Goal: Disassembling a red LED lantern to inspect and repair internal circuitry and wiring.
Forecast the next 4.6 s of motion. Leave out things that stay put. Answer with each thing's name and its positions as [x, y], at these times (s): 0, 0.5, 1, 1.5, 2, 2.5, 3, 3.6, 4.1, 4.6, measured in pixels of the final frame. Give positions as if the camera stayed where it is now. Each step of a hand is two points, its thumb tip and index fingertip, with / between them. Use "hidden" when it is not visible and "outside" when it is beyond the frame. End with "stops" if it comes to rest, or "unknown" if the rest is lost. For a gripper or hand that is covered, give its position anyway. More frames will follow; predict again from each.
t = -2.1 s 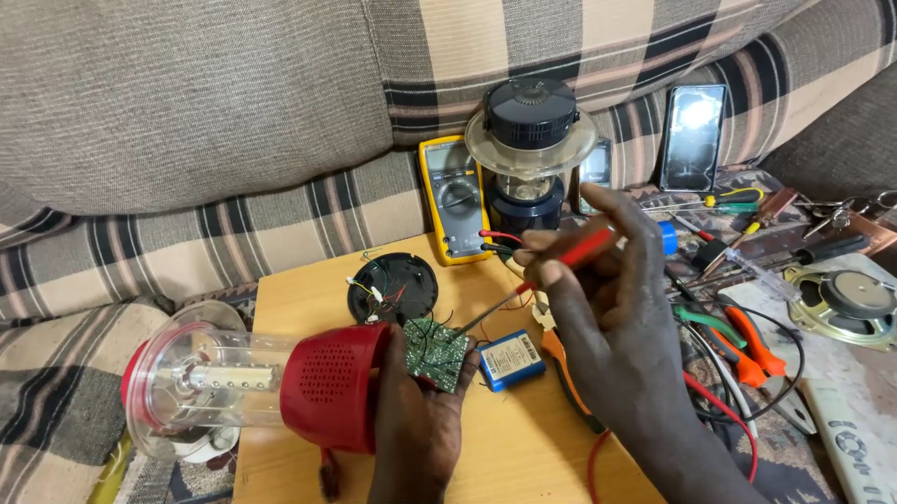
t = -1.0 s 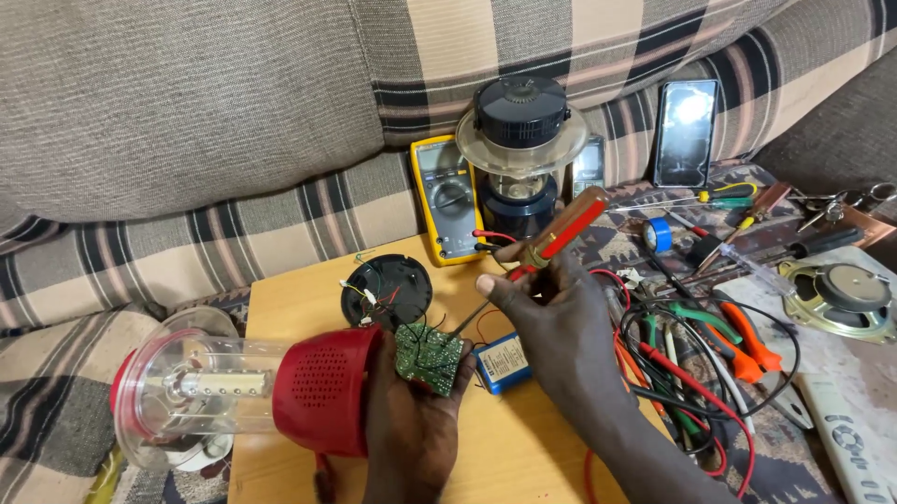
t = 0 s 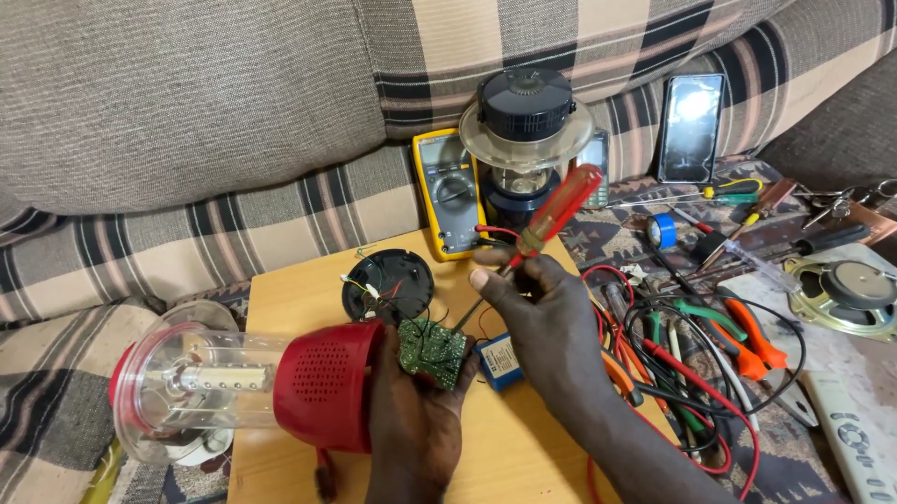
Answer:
red-handled screwdriver: [530, 244] [526, 238] [550, 237] [538, 245] [552, 225] [509, 245] [501, 255] [487, 244] [489, 240] [489, 251]
right hand: [473, 278]/[495, 286] [485, 274]/[478, 257] [502, 265]/[496, 256] [492, 272]/[485, 264] [493, 258]/[499, 258] [452, 282]/[463, 276] [440, 290]/[458, 293] [455, 282]/[445, 243] [447, 286]/[460, 231] [442, 292]/[460, 262]

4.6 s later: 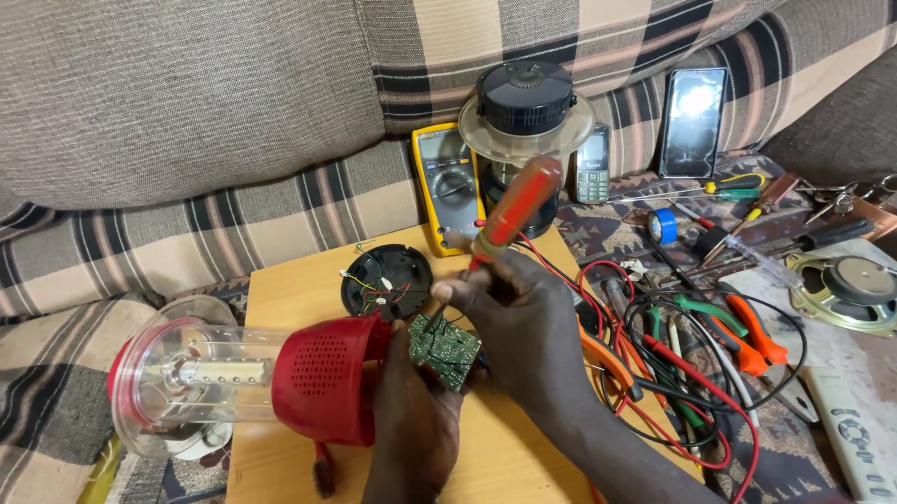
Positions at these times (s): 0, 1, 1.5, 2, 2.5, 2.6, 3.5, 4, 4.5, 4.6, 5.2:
red-handled screwdriver: [489, 246] [534, 219] [563, 206] [565, 189] [517, 258] [534, 262] [580, 293] stops
green circuit board: [443, 350] [442, 348] [445, 345] [432, 350] [432, 356] [432, 358] [435, 360] [428, 363] stops
left hand: [403, 317]/[416, 310] [398, 318]/[422, 313] [402, 306]/[413, 310] [388, 310]/[414, 312] stops
right hand: [442, 287]/[460, 257] [477, 257]/[469, 246] [509, 234]/[497, 235] [522, 227]/[509, 232] [535, 230]/[527, 240] [541, 236]/[534, 242] [489, 293]/[481, 278] [480, 301]/[473, 287] [473, 301]/[466, 288] stops

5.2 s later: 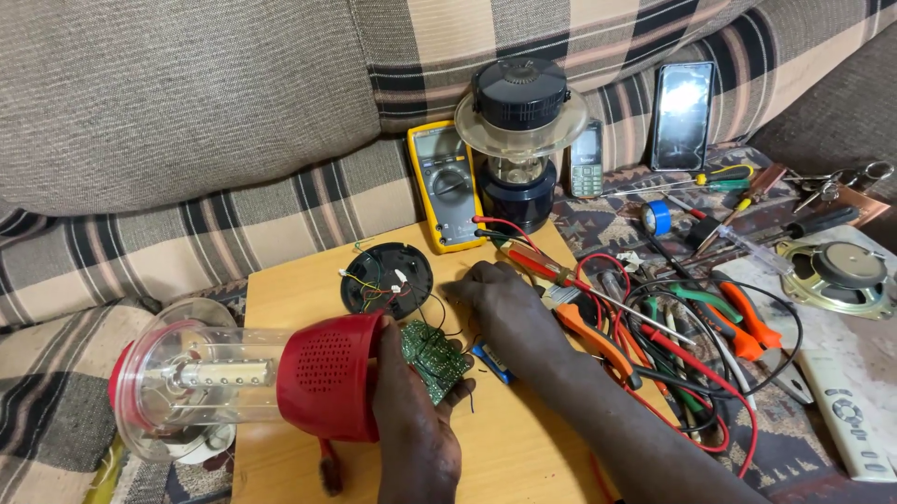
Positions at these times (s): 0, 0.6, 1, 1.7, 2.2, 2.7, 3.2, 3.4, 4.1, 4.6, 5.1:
green circuit board: [433, 360] [431, 359] [431, 360] [434, 333] [448, 315] [443, 311] [442, 305] [446, 310] [451, 316] [443, 321] [450, 332]
left hand: [388, 309]/[418, 308] [386, 313]/[417, 310] [386, 313]/[416, 309] [389, 310]/[405, 313] [430, 311]/[435, 295] [434, 310]/[431, 303] [413, 311]/[422, 297] [413, 309]/[411, 300] [431, 319]/[422, 303] [418, 317]/[412, 302] [411, 320]/[413, 300]
right hand: [468, 294]/[460, 280] [472, 295]/[464, 282] [476, 289]/[467, 277] [452, 359]/[458, 335] [474, 334]/[461, 323] [476, 325]/[462, 309] [478, 318]/[466, 303] [482, 320]/[468, 306] [474, 319]/[452, 311] [468, 313]/[452, 289] [474, 329]/[463, 305]

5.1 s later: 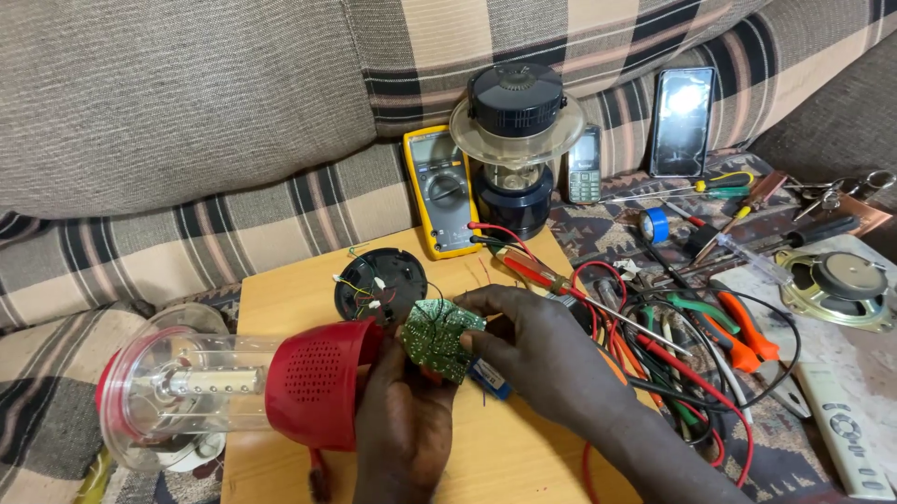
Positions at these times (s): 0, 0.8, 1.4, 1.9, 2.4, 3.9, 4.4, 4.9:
red-handled screwdriver: [570, 291] [570, 291] [569, 288] [556, 236] [509, 265] [470, 275] [438, 290] [453, 263]
green circuit board: [442, 339] [420, 362] [425, 369] [422, 365] [423, 365] [425, 363] [427, 373] [425, 360]
left hand: [403, 326]/[406, 306] [376, 319]/[404, 303] [374, 319]/[418, 308] [370, 334]/[422, 326] [370, 332]/[420, 322] [370, 330]/[416, 313] [374, 333]/[423, 313] [377, 330]/[421, 323]
right hand: [465, 337]/[455, 312] [532, 286]/[526, 278] [584, 254]/[574, 244] [576, 255]/[564, 242] [470, 296]/[476, 296] [433, 309]/[479, 324] [420, 327]/[435, 325] [437, 299]/[444, 285]

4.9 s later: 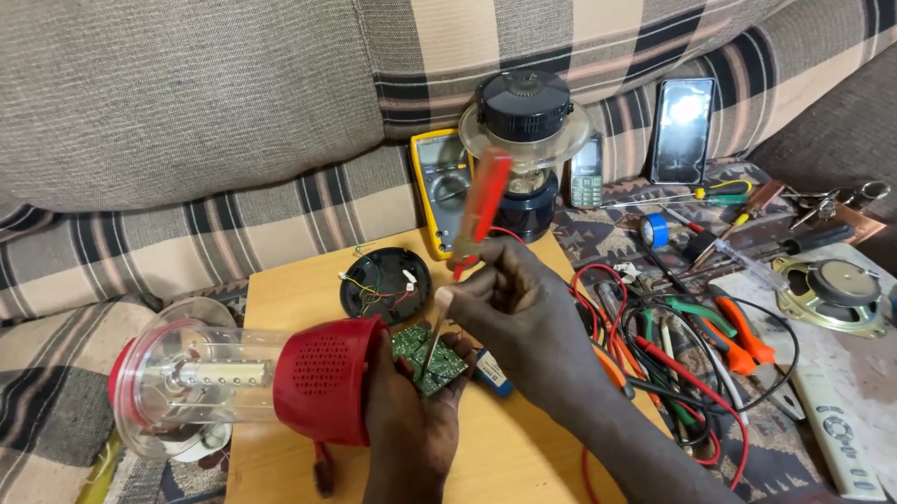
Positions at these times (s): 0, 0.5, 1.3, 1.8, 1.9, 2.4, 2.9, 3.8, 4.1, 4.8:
red-handled screwdriver: [462, 262] [489, 240] [554, 255] [524, 269] [524, 270] [513, 269] [527, 269] [523, 253] [509, 247] [520, 250]
right hand: [444, 297]/[451, 283] [468, 273]/[470, 244] [596, 206]/[607, 173] [555, 217]/[567, 181] [552, 217]/[565, 182] [551, 223]/[555, 159] [590, 207]/[561, 165] [483, 268]/[490, 228] [488, 268]/[487, 227] [484, 272]/[475, 256]

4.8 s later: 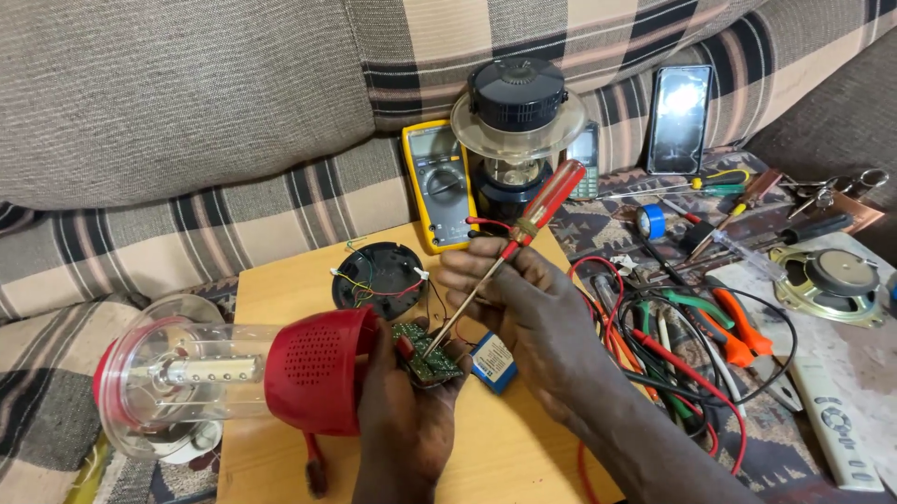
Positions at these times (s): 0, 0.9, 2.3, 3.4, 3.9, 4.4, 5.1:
red-handled screwdriver: [514, 244] [530, 230] [468, 290] [530, 285] [539, 291] stops
green circuit board: [425, 353] [425, 354] [412, 370] [421, 353] [419, 341] [435, 317] [442, 321]
left hand: [381, 316]/[409, 328] [380, 320]/[417, 325] [375, 313]/[395, 307] [384, 331]/[410, 317] [393, 320]/[395, 316] [385, 317]/[395, 303] [403, 319]/[396, 308]
right hand: [478, 266]/[468, 250] [483, 265]/[473, 248] [457, 319]/[464, 331] [520, 290]/[517, 278] [440, 349]/[432, 347] [471, 304]/[468, 312] [479, 297]/[456, 300]

